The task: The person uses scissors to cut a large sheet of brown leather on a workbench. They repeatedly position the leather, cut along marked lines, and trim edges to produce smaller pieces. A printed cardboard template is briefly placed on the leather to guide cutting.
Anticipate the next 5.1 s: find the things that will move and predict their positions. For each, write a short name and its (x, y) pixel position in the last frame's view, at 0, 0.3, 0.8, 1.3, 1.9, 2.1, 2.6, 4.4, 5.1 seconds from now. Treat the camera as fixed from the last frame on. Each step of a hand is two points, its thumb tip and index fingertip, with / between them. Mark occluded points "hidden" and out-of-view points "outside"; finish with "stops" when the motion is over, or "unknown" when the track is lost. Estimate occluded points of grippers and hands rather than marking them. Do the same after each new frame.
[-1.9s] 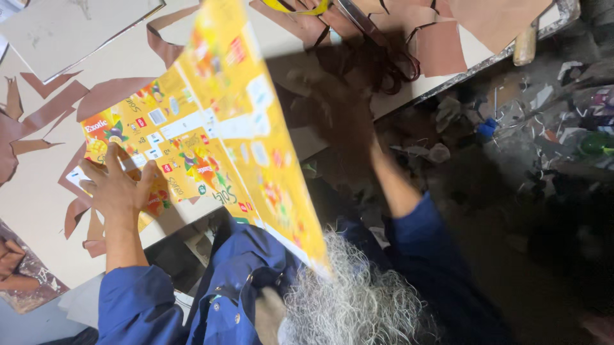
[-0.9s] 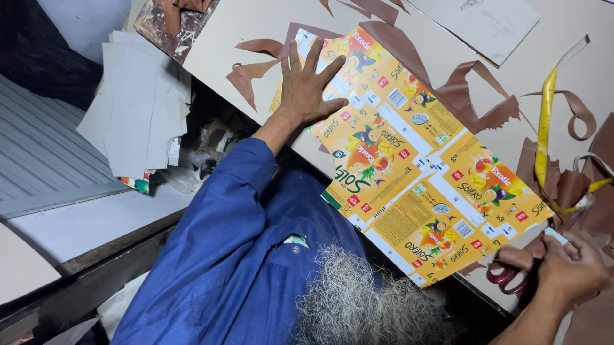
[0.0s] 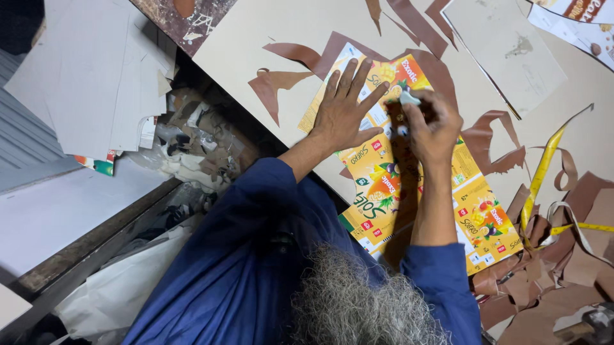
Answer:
yellow printed cardboard template: (408, 172) (401, 161) (419, 165) (410, 173) (423, 176) (421, 174) (418, 173) (565, 140) (565, 140)
pale blue tailor's chalk: (409, 98) (366, 48) (351, 55) hidden hidden hidden hidden (380, 151) (425, 188)
left hand: (382, 130)/(387, 81) (372, 132)/(368, 97) (376, 139)/(384, 116) (370, 136)/(365, 129) (385, 135)/(397, 97) (384, 134)/(403, 104) (375, 131)/(404, 107) (353, 47)/(350, 43) (328, 137)/(329, 133)
right hand: (410, 107)/(414, 97) (367, 57)/(369, 46) (348, 63)/(350, 63) (363, 51)/(356, 37) (426, 65)/(416, 59) (432, 64)/(431, 56) (451, 120)/(450, 112) (383, 160)/(386, 155) (429, 194)/(431, 190)

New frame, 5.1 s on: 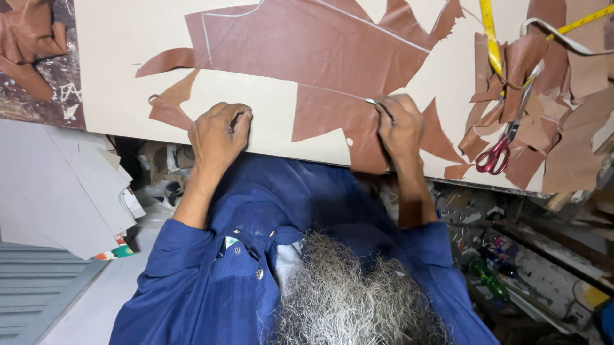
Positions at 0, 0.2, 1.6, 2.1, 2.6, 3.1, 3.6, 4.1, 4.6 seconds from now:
pale blue tailor's chalk: (370, 101) (452, 117) hidden hidden (452, 120) stops
red-handled scissors: (508, 134) (508, 134) (404, 108) (389, 103) (370, 94) (383, 97) (458, 137) (387, 139) (390, 131)
chalk-marked brown leather sheet: (321, 53) (321, 53) (349, 66) (350, 67) (343, 64) (333, 47) (327, 54) (324, 49) (324, 49)
angular brown leather offcut: hidden hidden hidden hidden (309, 119) (314, 109) (496, 62) stops
left hand: (248, 114)/(248, 110) (308, 127)/(307, 124) (373, 130)/(371, 127) (374, 130)/(370, 129) (374, 129)/(371, 127) (376, 121)/(372, 114) (400, 108)/(404, 100) (375, 109)/(380, 100) (377, 111)/(383, 106)
right hand: (380, 103)/(378, 98) (452, 125)/(458, 116) (421, 125)/(431, 126) (402, 121)/(413, 123) (379, 113)/(392, 113) (398, 116)/(411, 111) (458, 159)/(454, 170) (385, 157)/(374, 173) (382, 138)/(373, 153)

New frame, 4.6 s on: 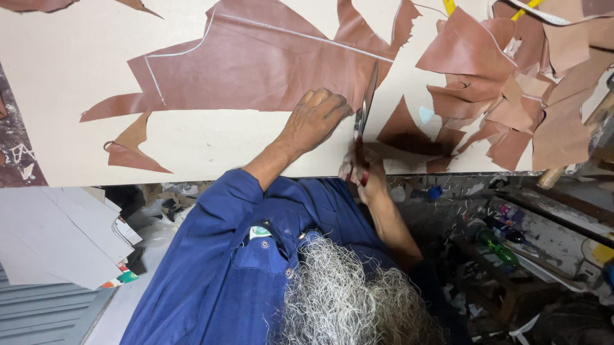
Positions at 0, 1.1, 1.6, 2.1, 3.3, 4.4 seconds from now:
red-handled scissors: (360, 134) (389, 121) (378, 111) (374, 104) (338, 77) (349, 104)
chalk-marked brown leather sheet: (273, 65) (289, 106) (288, 106) (280, 106) (262, 108) (257, 102)
left hand: (342, 118)/(347, 112) (346, 144)/(345, 139) (349, 147)/(349, 142) (352, 149)/(356, 139) (325, 179)/(317, 169) (300, 132)/(298, 136)
right hand: (353, 143)/(347, 157) (400, 148)/(410, 146) (385, 138)/(394, 137) (369, 127)/(389, 127) (337, 97)/(357, 100) (353, 127)/(374, 123)

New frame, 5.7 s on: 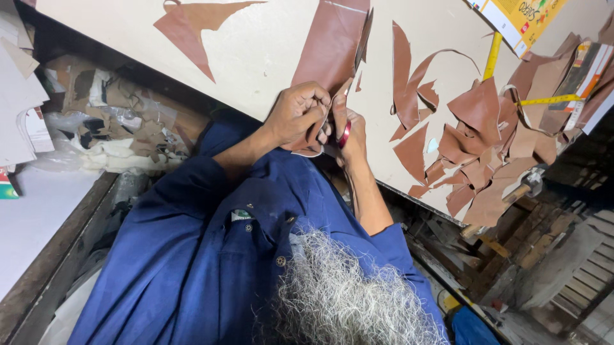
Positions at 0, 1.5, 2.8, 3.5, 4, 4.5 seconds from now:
red-handled scissors: (345, 110) (383, 22) (340, 121) (359, 167) (356, 160) (349, 148)
chalk-marked brown leather sheet: (328, 58) (335, 46) outside (309, 87) (309, 105) (310, 106)
left hand: (323, 110)/(327, 108) (329, 93)/(326, 86) outside (312, 119)/(292, 105) (318, 134)/(314, 120) (320, 141)/(315, 121)
right hand: (341, 99)/(325, 124) (393, 52)/(401, 43) (335, 132)/(338, 143) (363, 179)/(364, 187) (353, 175)/(358, 182) (344, 167)/(352, 175)

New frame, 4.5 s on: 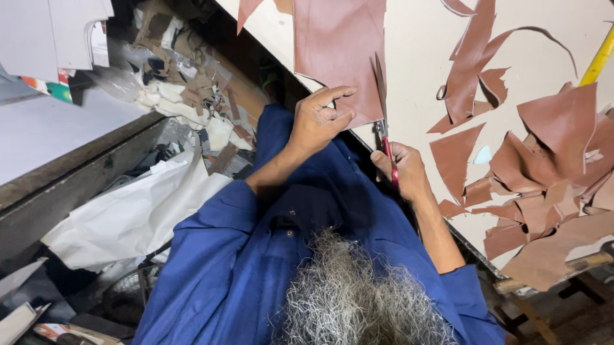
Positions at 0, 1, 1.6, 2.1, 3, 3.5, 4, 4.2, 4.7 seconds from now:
red-handled scissors: (384, 132) (370, 80) (368, 50) (369, 13) outside stops
chalk-marked brown leather sheet: (341, 48) (335, 26) (334, 14) (331, 10) outside outside outside stops
thin brown leather strip: hidden hidden (378, 34) (380, 9) (376, 6) stops
left hand: (352, 113)/(352, 88) (346, 127)/(346, 102) (340, 134)/(342, 111) (340, 135)/(343, 112) (333, 129)/(349, 73) outside outside outside outside
right hand: (373, 156)/(380, 167) (351, 111)/(358, 131) (347, 77)/(359, 109) (349, 37)/(357, 79) (439, 15)/(442, 19) outside outside outside outside

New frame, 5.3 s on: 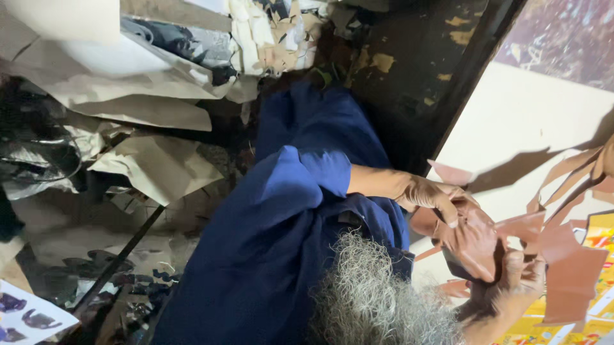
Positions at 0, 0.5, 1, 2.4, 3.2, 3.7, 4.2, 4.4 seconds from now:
crumpled brown leather scrap with long strands: (465, 238) (489, 185) (495, 154) (482, 134) hidden hidden hidden hidden
large jagged brown leather piece: outside outside outside outside outside (555, 86) outside (516, 225)
left hand: (459, 228)/(470, 219) (463, 129)/(466, 113) (513, 136)/(521, 137) (500, 114)/(536, 103) outside (502, 58)/(494, 52) outside (532, 154)/(545, 144)
right hand: (512, 247)/(526, 240) (503, 216)/(579, 210) (501, 135)/(525, 133) (390, 173)/(391, 166) (436, 255)/(438, 250) (554, 142)/(547, 156) unknown

